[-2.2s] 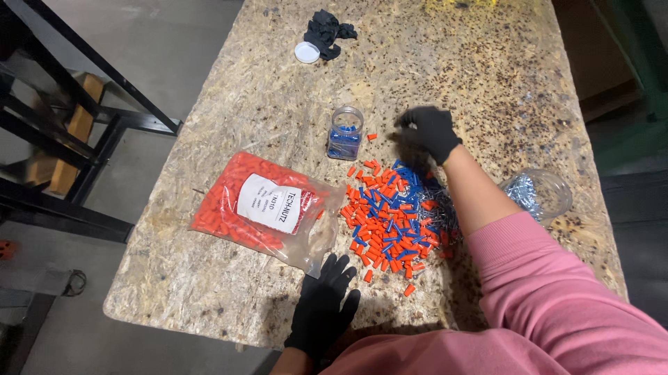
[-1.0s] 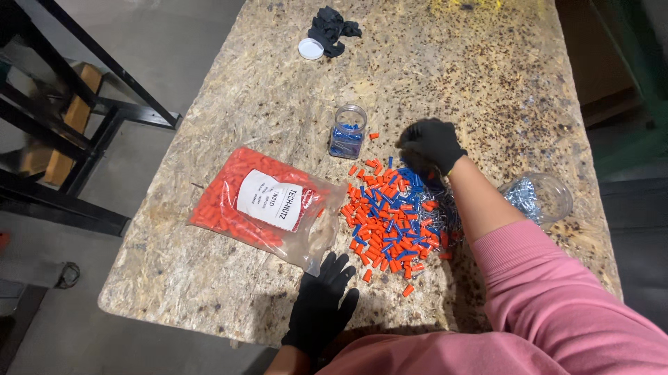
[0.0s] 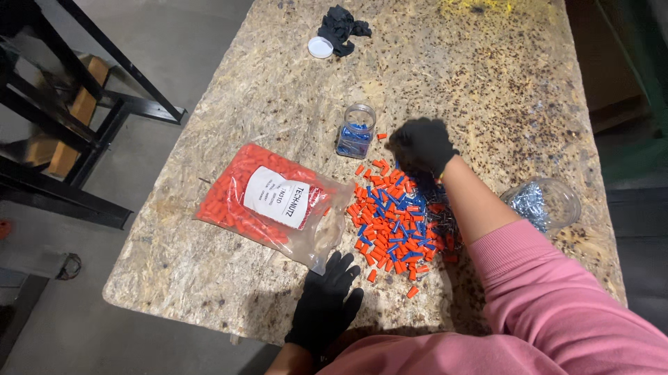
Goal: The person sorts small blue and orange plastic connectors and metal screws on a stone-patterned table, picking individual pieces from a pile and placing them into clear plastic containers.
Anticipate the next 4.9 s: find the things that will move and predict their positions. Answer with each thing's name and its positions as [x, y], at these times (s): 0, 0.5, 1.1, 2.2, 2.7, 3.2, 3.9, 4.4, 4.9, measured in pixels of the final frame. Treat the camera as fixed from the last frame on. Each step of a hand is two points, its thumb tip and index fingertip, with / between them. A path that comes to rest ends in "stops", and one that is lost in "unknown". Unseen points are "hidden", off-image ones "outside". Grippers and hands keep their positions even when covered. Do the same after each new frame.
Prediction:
small blue plastic connector: [400, 133] [401, 113] hidden hidden hidden hidden hidden hidden hidden
right hand: [390, 139]/[387, 136] [396, 110]/[396, 112] [408, 165]/[412, 165] [372, 116]/[368, 106] [407, 165]/[420, 176] [377, 111]/[377, 111] [426, 171]/[430, 179] [366, 126]/[366, 119] [407, 176]/[412, 179]

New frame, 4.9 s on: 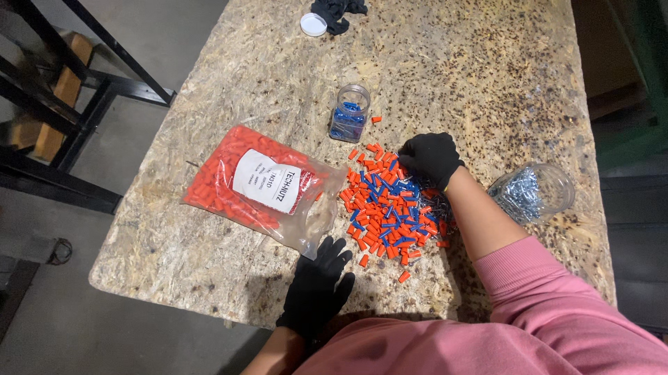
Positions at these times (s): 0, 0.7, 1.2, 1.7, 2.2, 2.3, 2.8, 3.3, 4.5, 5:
right hand: [401, 160]/[406, 163] [405, 160]/[414, 165] [402, 153]/[402, 155] [392, 118]/[394, 116] [394, 121]/[396, 116] [401, 152]/[406, 148] [398, 147]/[414, 151] [360, 93]/[361, 92] [367, 109]/[365, 98] [423, 163]/[423, 174]

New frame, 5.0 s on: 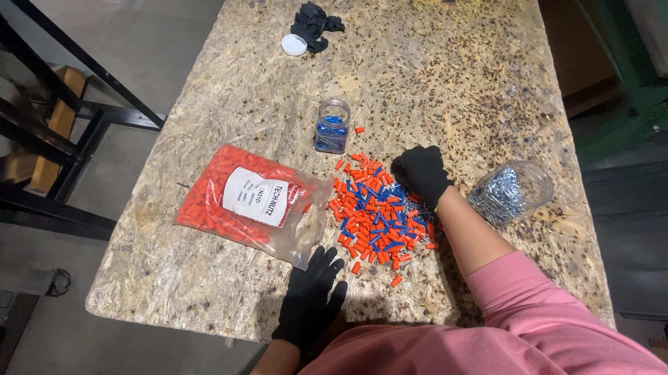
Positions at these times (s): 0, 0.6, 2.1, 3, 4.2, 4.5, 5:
right hand: [408, 169]/[408, 179] [413, 148]/[410, 145] [356, 105]/[355, 98] [341, 115]/[340, 113] [344, 109]/[340, 105] [407, 142]/[411, 148] [397, 162]/[395, 162]

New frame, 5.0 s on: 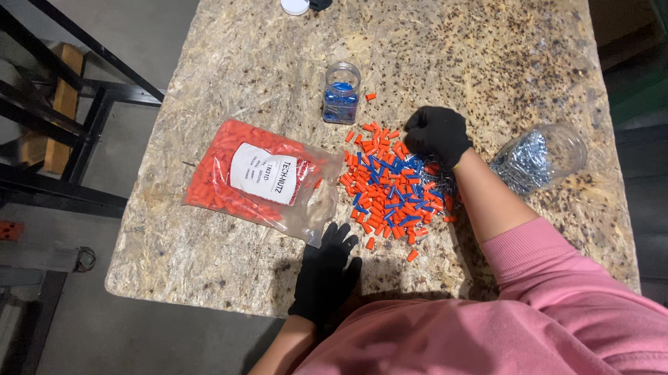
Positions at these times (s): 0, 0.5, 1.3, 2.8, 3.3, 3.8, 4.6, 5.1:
right hand: [411, 132]/[408, 131] [364, 63]/[362, 57] [429, 159]/[424, 152] [382, 148]/[380, 146] [379, 154]/[385, 167] [362, 78]/[358, 72] [386, 71]/[383, 75] [311, 111]/[305, 114]

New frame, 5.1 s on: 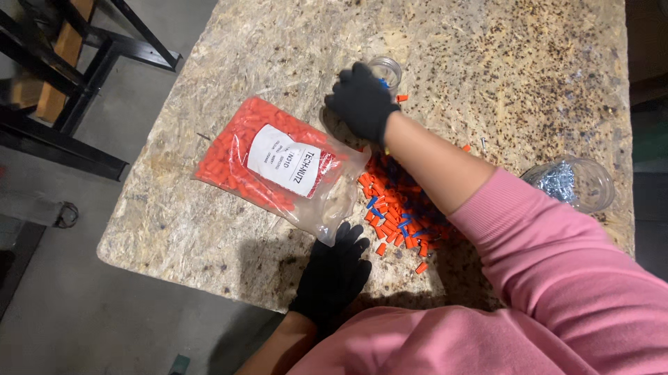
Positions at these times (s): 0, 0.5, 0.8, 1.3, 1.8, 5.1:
left hand: [366, 263]/[366, 243] [367, 263]/[366, 242] [366, 262]/[366, 240] [365, 263]/[366, 242] [363, 262]/[365, 244] [350, 316]/[352, 294]
right hand: [342, 100]/[335, 102] [338, 117]/[342, 126] [370, 62]/[379, 64] [412, 107]/[411, 106] [377, 149]/[379, 154] [440, 118]/[446, 126]

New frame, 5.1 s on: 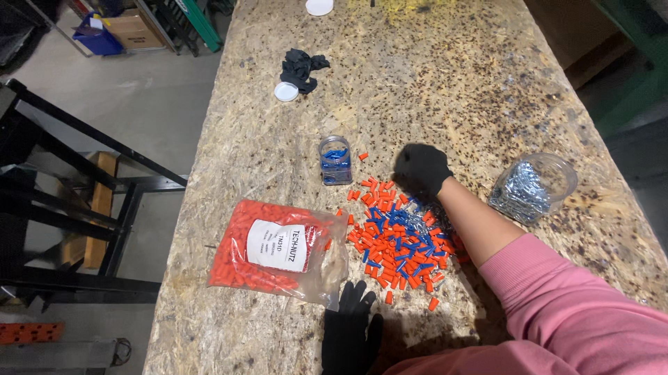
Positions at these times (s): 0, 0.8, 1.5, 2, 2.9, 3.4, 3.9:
left hand: outside/[376, 358] [376, 318]/[372, 296] stops
right hand: [396, 168]/[404, 171] [403, 182]/[402, 176] [366, 148]/[366, 142] [376, 161]/[375, 160] [404, 189]/[411, 198] [347, 149]/[343, 142] [414, 198]/[422, 205]

